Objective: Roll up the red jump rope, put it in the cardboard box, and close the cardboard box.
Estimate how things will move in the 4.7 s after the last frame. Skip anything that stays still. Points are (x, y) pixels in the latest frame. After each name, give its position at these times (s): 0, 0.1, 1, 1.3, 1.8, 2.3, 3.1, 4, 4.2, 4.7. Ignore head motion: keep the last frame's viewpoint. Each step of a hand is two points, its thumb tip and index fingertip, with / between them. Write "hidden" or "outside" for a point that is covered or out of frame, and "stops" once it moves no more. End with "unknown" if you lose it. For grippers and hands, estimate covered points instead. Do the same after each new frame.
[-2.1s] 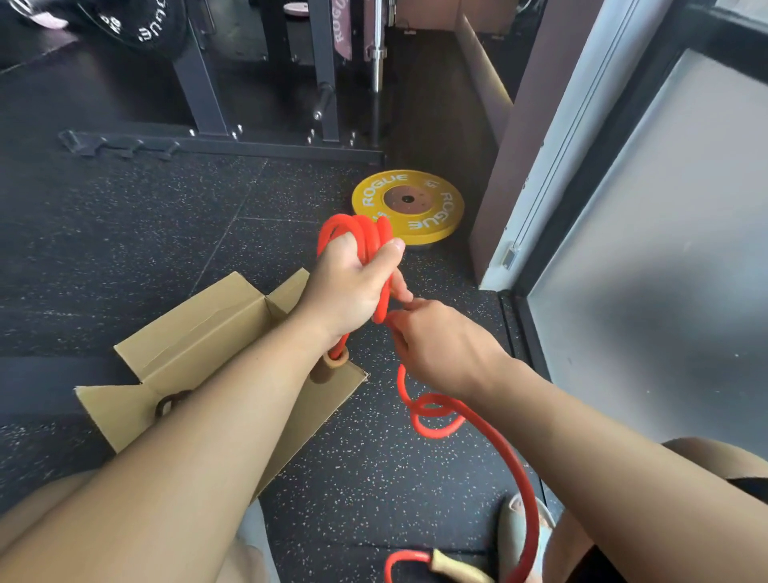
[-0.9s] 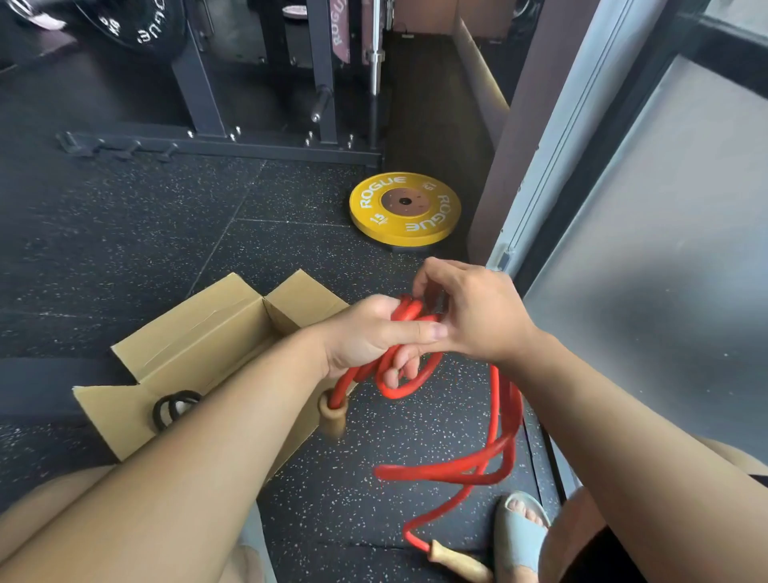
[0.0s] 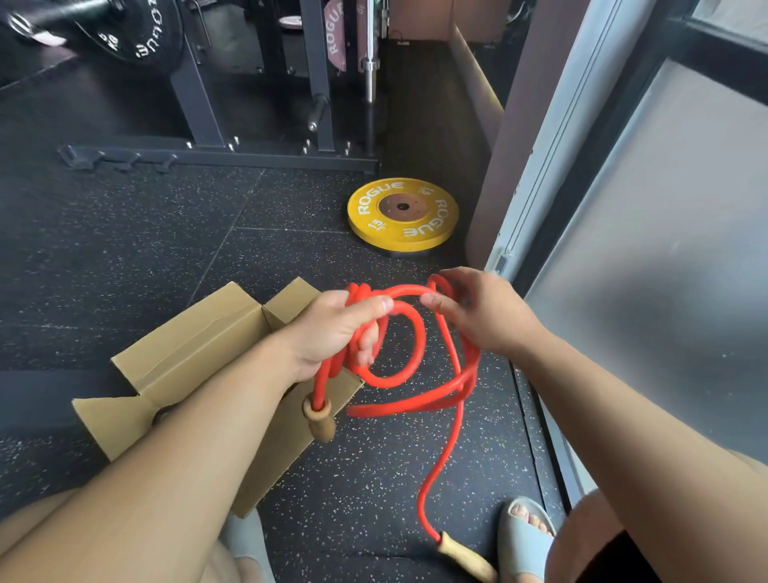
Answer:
red jump rope with wooden handles: (386, 337) (391, 353) (322, 306) (272, 284) (278, 317) (357, 373) (411, 371) (387, 313) (382, 297) (400, 297)
left hand: (393, 310)/(380, 337) (406, 327)/(396, 344) (297, 259)/(297, 283) (229, 256)/(233, 280) (261, 285)/(255, 313) (357, 307)/(382, 337) (404, 371)/(395, 380) (373, 311)/(367, 276) (363, 297)/(358, 264) (403, 263)/(381, 286)
right hand: (419, 295)/(434, 280) (424, 296)/(427, 278) (504, 282)/(498, 271) (525, 306)/(520, 296) (449, 347)/(458, 321) (369, 348)/(382, 260) (418, 374)/(393, 334) (390, 284)/(394, 261) (388, 270)/(392, 242) (402, 260)/(412, 242)

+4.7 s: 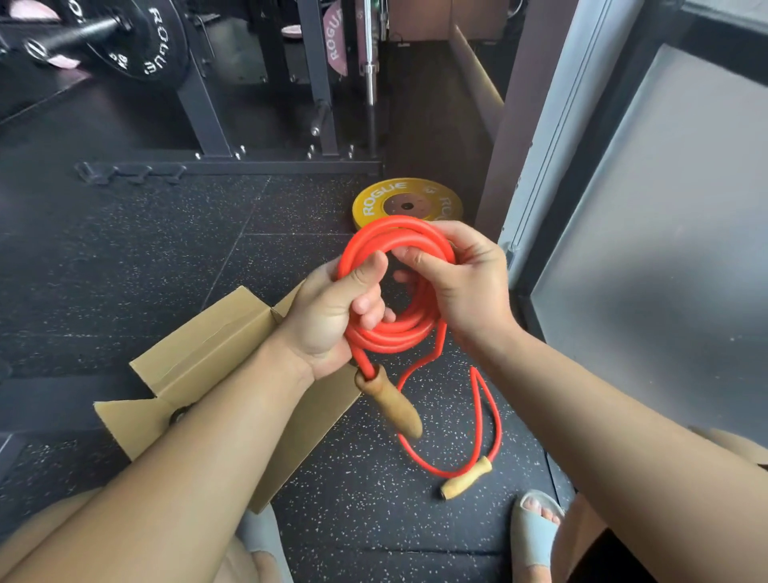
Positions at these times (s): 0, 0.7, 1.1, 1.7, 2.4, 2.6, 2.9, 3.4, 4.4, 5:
red jump rope with wooden handles: (396, 288) (399, 284) (391, 309) (369, 265) (378, 270) (348, 249) (325, 241) (365, 313) (350, 254) (384, 299)
left hand: (396, 254)/(377, 278) (390, 286)/(366, 244) (394, 294)/(408, 307) (340, 215)/(338, 258) (353, 230)/(351, 261) (318, 212)/(319, 243) (309, 215)/(317, 234) (391, 302)/(379, 318) (325, 222)/(332, 251) (378, 263)/(387, 289)
right hand: (398, 253)/(407, 235) (405, 250)/(411, 244) (392, 259)/(393, 248) (420, 253)/(393, 265) (432, 239)/(404, 276) (419, 292)/(409, 284) (404, 322)/(371, 276) (369, 337)/(374, 313) (427, 301)/(415, 278) (439, 269)/(375, 277)

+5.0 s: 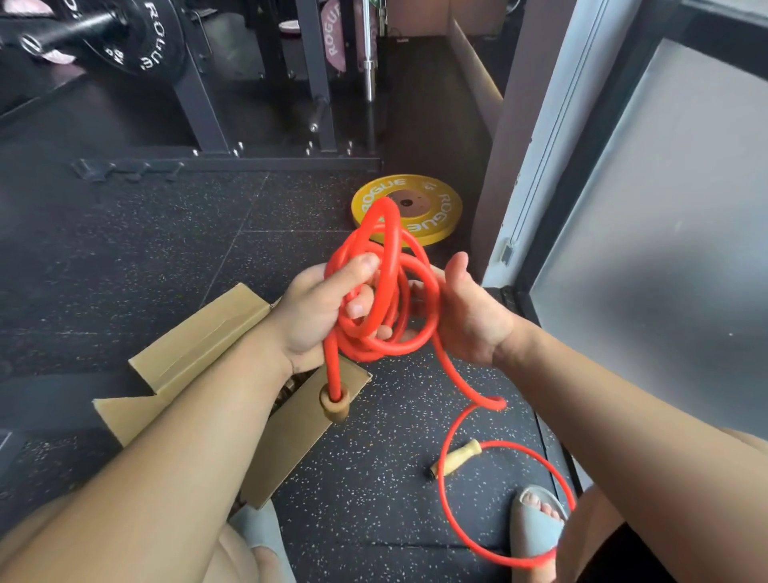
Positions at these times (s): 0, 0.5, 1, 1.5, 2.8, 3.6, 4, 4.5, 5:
red jump rope with wooden handles: (384, 295) (385, 306) (387, 305) (385, 323) (413, 323) (404, 310) (401, 328) (410, 342) (413, 342)
left hand: (378, 259)/(387, 285) (355, 284)/(349, 281) (390, 291)/(389, 299) (334, 257)/(398, 319) (413, 287)/(419, 315) (406, 302)/(394, 266) (401, 316)/(379, 305) (429, 352)/(418, 336) (423, 338)/(415, 341)
right hand: (438, 264)/(374, 273) (399, 289)/(379, 269) (390, 284)/(392, 269) (387, 304)/(386, 278) (420, 301)/(398, 265) (408, 270)/(401, 246) (393, 295)/(384, 265) (393, 307)/(386, 272) (390, 295)/(392, 267)

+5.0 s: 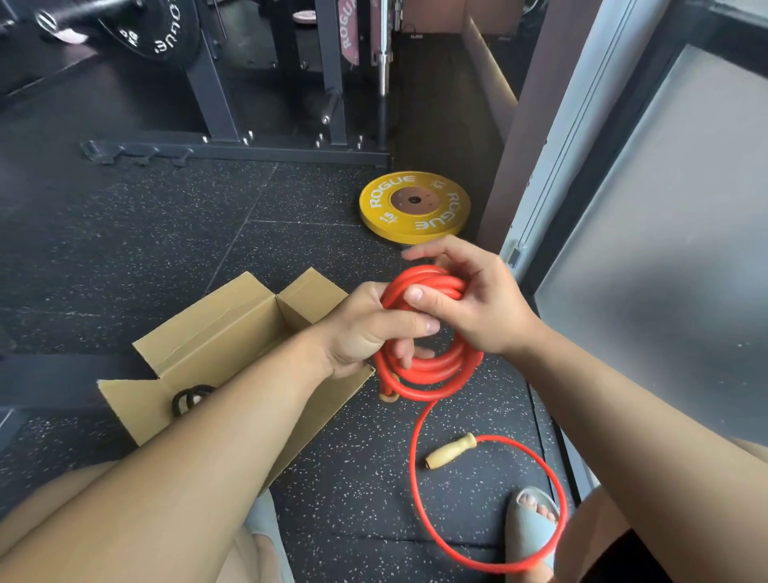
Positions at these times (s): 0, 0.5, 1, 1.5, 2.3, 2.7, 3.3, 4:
red jump rope with wooden handles: (427, 337) (437, 334) (365, 245) (358, 264) (437, 368) (416, 316) (416, 290) (415, 299)
left hand: (438, 333)/(429, 335) (448, 266)/(434, 297) (345, 190)/(351, 223) (399, 251)/(380, 288) (452, 340)/(431, 357) (404, 288)/(433, 288) (398, 289)/(391, 278) (396, 307)/(383, 269)
right hand: (406, 288)/(408, 261) (428, 242)/(409, 247) (418, 335)/(410, 326) (383, 334)/(388, 314) (423, 350)/(397, 302) (446, 333)/(397, 300) (413, 278)/(414, 263) (417, 290)/(415, 263)

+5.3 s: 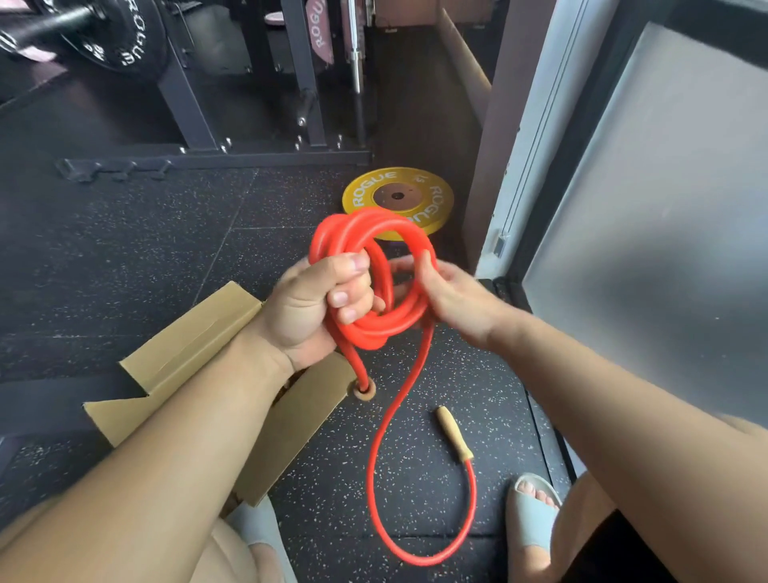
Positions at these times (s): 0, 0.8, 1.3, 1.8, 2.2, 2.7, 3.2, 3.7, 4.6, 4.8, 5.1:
red jump rope with wooden handles: (372, 279) (311, 248) (357, 334) (382, 335) (370, 322) (365, 304) (379, 308) (386, 320) (310, 253) (333, 294) (373, 342)
left hand: (365, 260)/(341, 280) (351, 258)/(343, 276) (395, 274)/(391, 330) (366, 302)/(373, 325) (359, 299)/(373, 301) (341, 309)/(355, 287) (376, 319)/(373, 300) (371, 308)/(378, 303) (348, 241)/(345, 254) (379, 284)/(368, 298) (407, 335)/(408, 335)
right hand: (394, 265)/(383, 280) (361, 330)/(354, 324) (358, 349)/(393, 299) (364, 300)/(401, 249) (400, 328)/(366, 293) (382, 295)/(376, 285) (388, 294)/(381, 272) (386, 299)/(378, 281) (364, 330)/(355, 321) (351, 354)/(355, 328) (371, 384)/(372, 287)

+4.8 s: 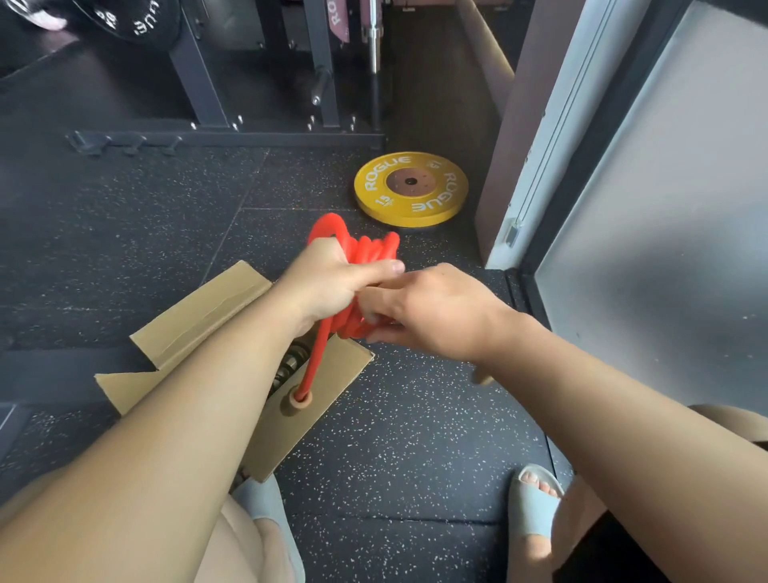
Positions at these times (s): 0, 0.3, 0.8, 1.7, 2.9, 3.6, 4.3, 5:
red jump rope with wooden handles: (353, 274) (394, 324) (406, 328) (403, 305) (375, 244) (316, 230) (365, 261) (390, 265)
left hand: (400, 265)/(388, 280) (429, 319)/(429, 319) (425, 315)/(423, 320) (380, 305)/(388, 283) (356, 248)/(354, 236) (316, 233)/(316, 241) (366, 269)/(366, 276) (366, 268)/(363, 259)
right hand: (369, 337)/(374, 310) (392, 367)/(395, 268) (401, 319)/(398, 261) (400, 288)/(390, 270) (427, 253)/(421, 294) (417, 284)/(420, 310) (439, 232)/(425, 248) (393, 269)/(380, 281)

